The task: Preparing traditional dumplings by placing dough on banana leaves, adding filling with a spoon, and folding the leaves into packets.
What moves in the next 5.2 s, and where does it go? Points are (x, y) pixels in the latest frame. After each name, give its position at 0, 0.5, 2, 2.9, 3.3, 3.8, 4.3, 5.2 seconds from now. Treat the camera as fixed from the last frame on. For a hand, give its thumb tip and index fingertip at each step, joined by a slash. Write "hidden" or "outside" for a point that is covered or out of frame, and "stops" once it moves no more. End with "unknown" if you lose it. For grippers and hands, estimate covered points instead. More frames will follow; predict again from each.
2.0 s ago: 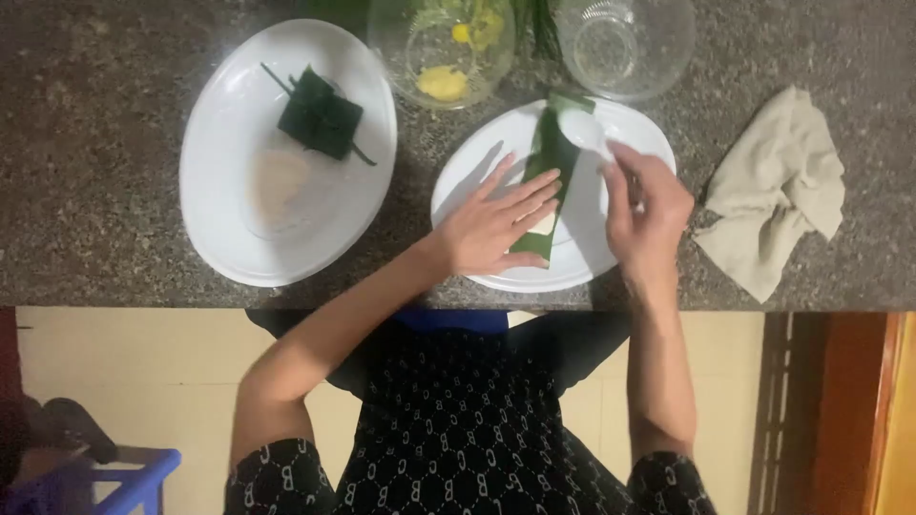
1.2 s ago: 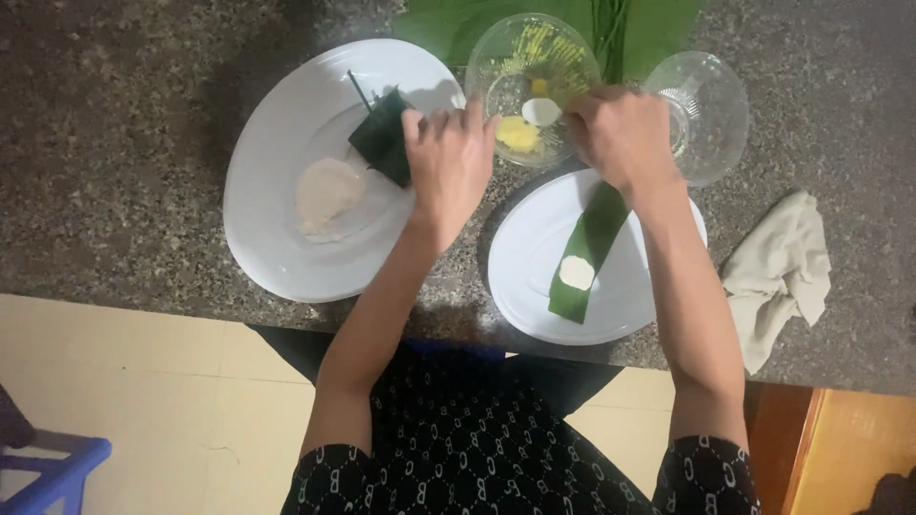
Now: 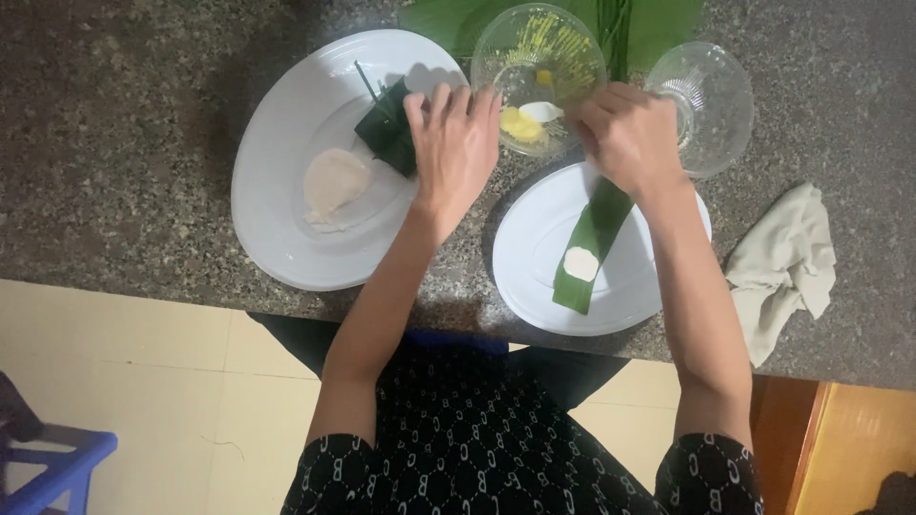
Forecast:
white plastic spoon: (550, 112) (553, 109) (635, 242) (652, 287) (659, 279) (644, 278) (653, 269) (632, 297)
left hand: (496, 101)/(489, 88) (498, 100)/(488, 92) (568, 144)/(559, 131) (596, 339)/(606, 274) (593, 337)/(594, 277) (584, 337)/(583, 278) (584, 352)/(582, 295) (595, 342)/(581, 286)
right hand: (576, 105)/(589, 128) (590, 108)/(581, 117) (659, 250)/(654, 253) (657, 296)/(654, 296) (662, 288)/(660, 290) (642, 290)/(640, 289) (654, 285)/(649, 279) (635, 307)/(629, 302)

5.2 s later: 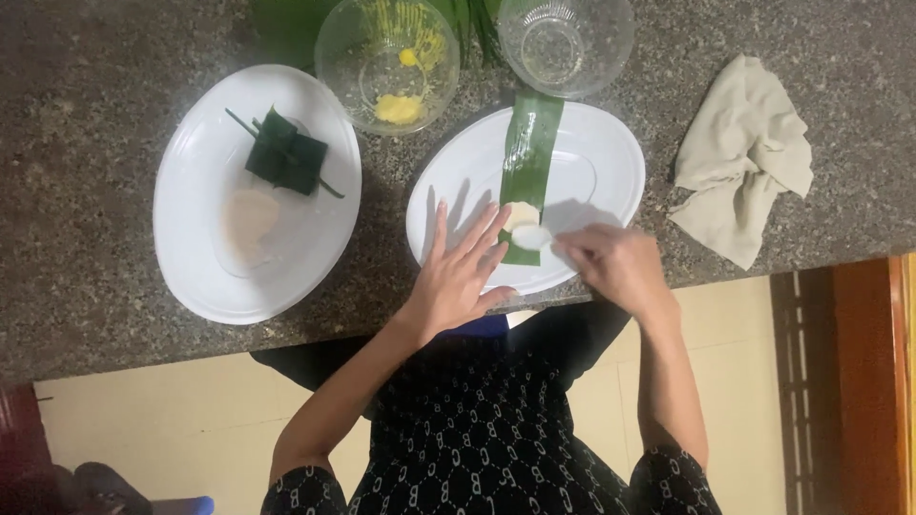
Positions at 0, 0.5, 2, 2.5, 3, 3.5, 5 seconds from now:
white plastic spoon: (541, 239) (547, 221) (591, 214) stops
banana leaf wrapper: (528, 177) (528, 177) (528, 177) (520, 189) (520, 184) (524, 202) (490, 330)
small flat dough piece: (522, 216) (522, 216) (522, 216) (510, 239) hidden hidden hidden
left hand: (522, 294)/(504, 244) (526, 292)/(504, 247) (496, 283)/(500, 271) (509, 258)/(496, 253) (506, 227)/(491, 219) (508, 253)/(462, 194) (525, 335)/(533, 294)
right hand: (562, 248)/(557, 245) (571, 229)/(565, 228) (535, 278)/(538, 280) (521, 251)/(537, 265) (521, 232)/(534, 235) (505, 210)/(513, 230) (516, 296)/(503, 277)

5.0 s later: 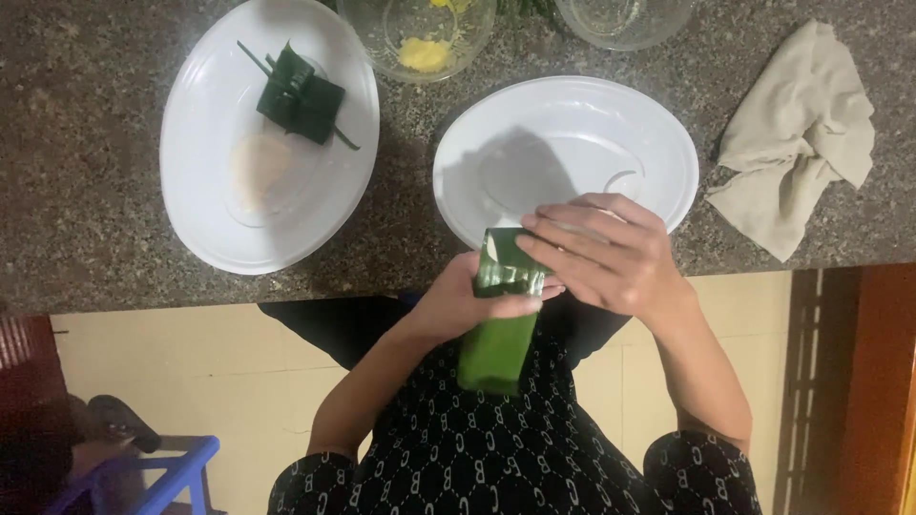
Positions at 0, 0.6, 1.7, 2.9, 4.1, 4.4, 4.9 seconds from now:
banana leaf wrapper: (504, 303) (506, 300) (517, 271) (510, 265) (510, 254) (507, 259) (519, 248)
left hand: (543, 311)/(553, 268) (513, 278)/(546, 280) (512, 245)/(502, 245) (516, 233)/(489, 266) (499, 233)/(492, 237) (495, 242)/(491, 240) (520, 229)/(514, 220)
right hand: (538, 269)/(525, 247) (548, 294)/(518, 264) (528, 254)/(531, 246) (520, 259)/(536, 268) (538, 230)/(526, 232) (524, 241)/(524, 234) (561, 270)/(535, 210)

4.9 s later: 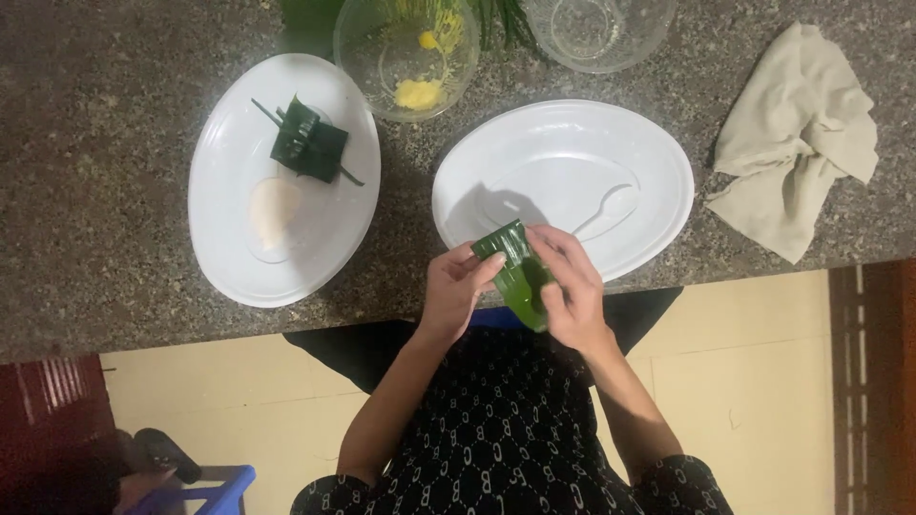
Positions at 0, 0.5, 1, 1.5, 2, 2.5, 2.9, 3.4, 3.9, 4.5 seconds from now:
banana leaf wrapper: (514, 269) (514, 263) (518, 270) (516, 284) (521, 299) (522, 292) (520, 296) (530, 328) (529, 330) (517, 295)
left hand: (514, 251)/(509, 242) (510, 252)/(508, 240) (513, 251)/(512, 235) (517, 249)/(526, 249) (528, 262)/(533, 282) (528, 292)/(527, 264) (529, 284)/(530, 265) (498, 258)/(531, 288) (522, 315)/(530, 291) (528, 288)/(517, 261)
right hand: (550, 289)/(525, 233) (572, 278)/(524, 239) (599, 241)/(521, 229) (513, 287)/(522, 251) (515, 294)/(520, 282) (541, 262)/(535, 259) (540, 268)/(535, 251) (559, 283)/(547, 279) (551, 307)/(538, 294) (522, 270)/(527, 264)

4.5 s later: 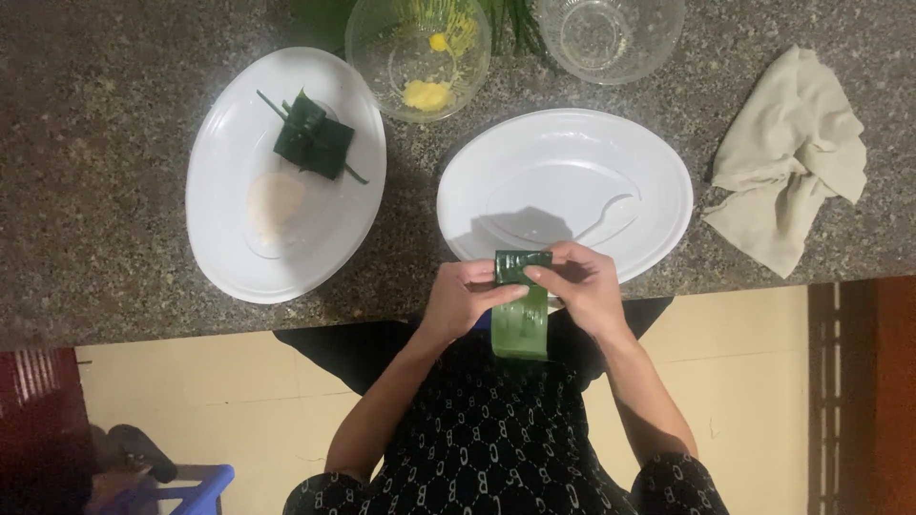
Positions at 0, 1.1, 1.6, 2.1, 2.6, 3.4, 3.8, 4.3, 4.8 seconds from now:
banana leaf wrapper: (521, 298) (527, 298) (521, 283) (518, 284) (521, 268) (524, 225) (524, 216) (438, 225) (451, 251)
left hand: (534, 290)/(521, 264) (499, 274)/(501, 302) (512, 282)/(511, 274) (507, 261)/(522, 268) (521, 272)/(511, 251) (539, 216)/(542, 223) (532, 231)/(530, 222) (437, 233)/(443, 211) (455, 262)/(460, 243)
right hand: (526, 272)/(531, 267) (543, 297)/(539, 279) (556, 294)/(540, 243) (533, 279)/(530, 272) (540, 287)/(540, 243) (515, 244)/(529, 243) (520, 236)/(533, 229) outside/(544, 20) outside

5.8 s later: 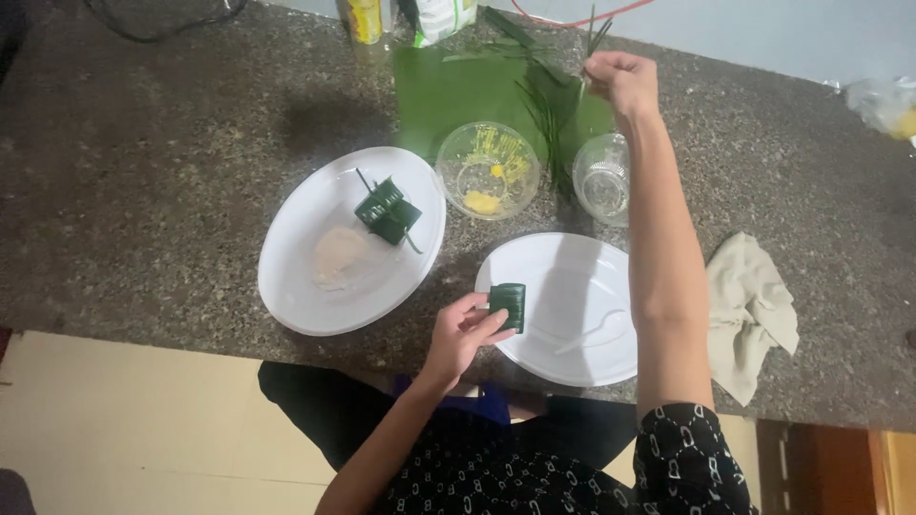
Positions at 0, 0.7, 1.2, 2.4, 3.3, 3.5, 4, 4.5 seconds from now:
banana leaf wrapper: (507, 308) (506, 315) (496, 305) (579, 303) (564, 318) (563, 328) (561, 322) (554, 321)
thin green leaf tie: (590, 57) (557, 78) (585, 43) (603, 313) (556, 299) (559, 301) (567, 316) (560, 325)
left hand: (504, 316)/(508, 303) (502, 324)/(498, 318) (491, 315)/(488, 323) (580, 296)/(579, 296) (553, 314)/(556, 300) (551, 317)/(557, 309) (558, 320)/(561, 309) (550, 320)/(548, 319)
right hand: (588, 62)/(587, 63) (575, 81)/(577, 80) (582, 60)/(586, 56) (613, 314)/(615, 327) (561, 310)/(564, 301) (564, 307)/(564, 304) (569, 316)/(569, 320) (574, 331)/(571, 331)

